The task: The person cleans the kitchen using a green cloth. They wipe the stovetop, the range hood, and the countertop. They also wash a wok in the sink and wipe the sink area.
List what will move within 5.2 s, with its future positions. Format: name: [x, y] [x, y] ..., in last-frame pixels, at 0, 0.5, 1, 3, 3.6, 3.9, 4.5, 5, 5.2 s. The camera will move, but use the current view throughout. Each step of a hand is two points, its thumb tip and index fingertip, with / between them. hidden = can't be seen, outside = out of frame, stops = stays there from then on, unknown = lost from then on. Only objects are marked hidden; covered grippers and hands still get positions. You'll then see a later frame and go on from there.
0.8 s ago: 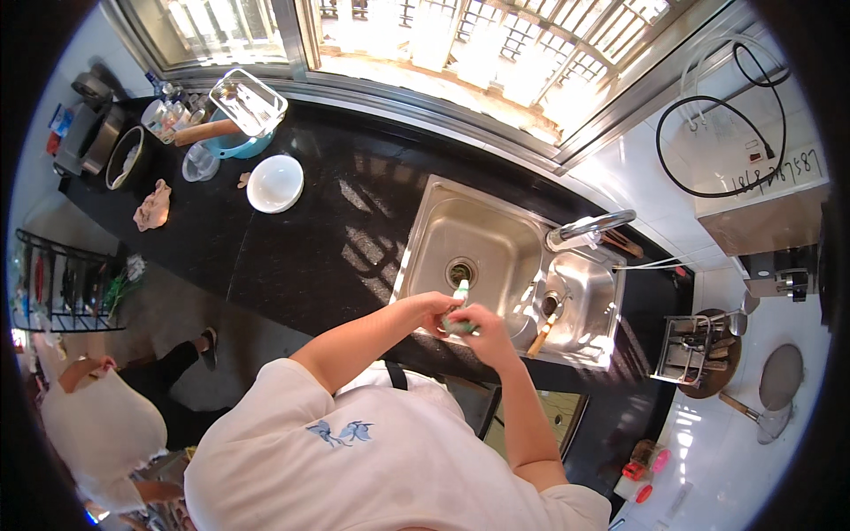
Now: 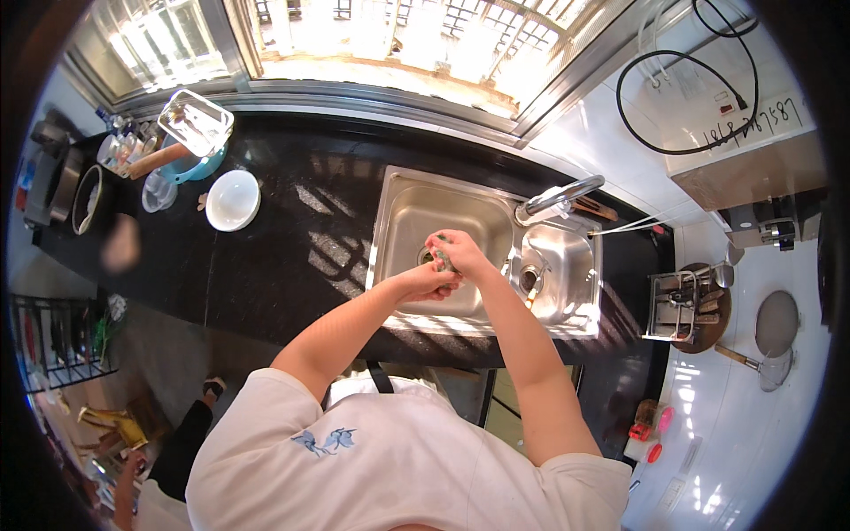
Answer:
green checked cloth: [444, 262] [436, 266] [398, 258] [309, 164] [500, 176] [530, 188] [477, 177] [399, 162] [387, 134]
left hand: [460, 277]/[458, 280] [446, 277]/[442, 275] [401, 261]/[404, 265] [322, 201]/[311, 174] [488, 196]/[501, 176] [521, 182]/[532, 183] [459, 188]/[468, 170] [380, 170]/[383, 168] [365, 140]/[373, 133]
right hand: [432, 238]/[428, 246] [449, 230]/[441, 244] [420, 262]/[420, 257] [315, 184]/[317, 162] [506, 180]/[532, 173] [521, 178]/[542, 190] [463, 180]/[473, 167] [407, 166]/[404, 160] [397, 147]/[394, 137]

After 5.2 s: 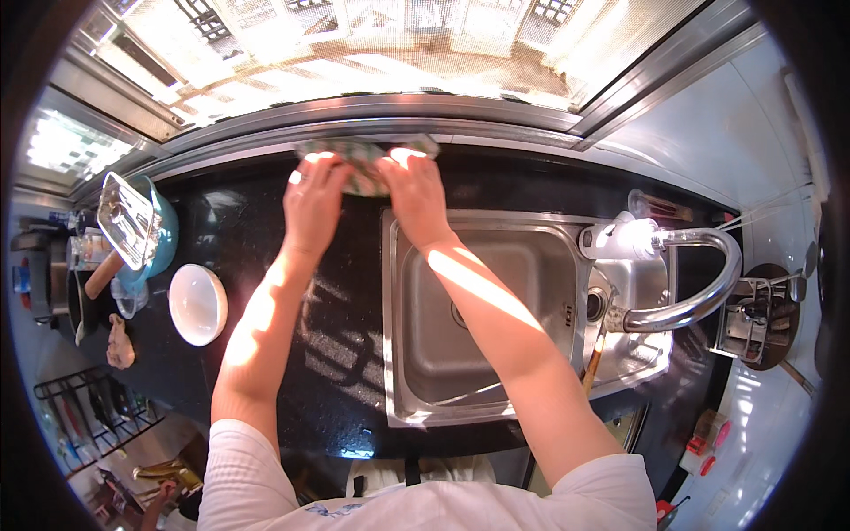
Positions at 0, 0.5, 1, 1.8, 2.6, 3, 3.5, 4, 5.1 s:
green checked cloth: [365, 163] [472, 150] [522, 140] [518, 187] [342, 255] [258, 199] [299, 399] [413, 404] [542, 391]
left hand: [334, 182]/[344, 168] [440, 166]/[455, 152] [484, 154]/[502, 139] [491, 217]/[515, 190] [345, 294]/[335, 263] [270, 219]/[253, 203] [310, 440]/[301, 414] [399, 449]/[411, 422] [513, 425]/[539, 406]
right hand: [386, 181]/[378, 167] [502, 169]/[494, 152] [545, 150]/[547, 140] [513, 221]/[525, 194] [364, 280]/[356, 263] [277, 219]/[261, 197] [331, 437]/[301, 417] [426, 446]/[422, 419] [544, 421]/[551, 402]

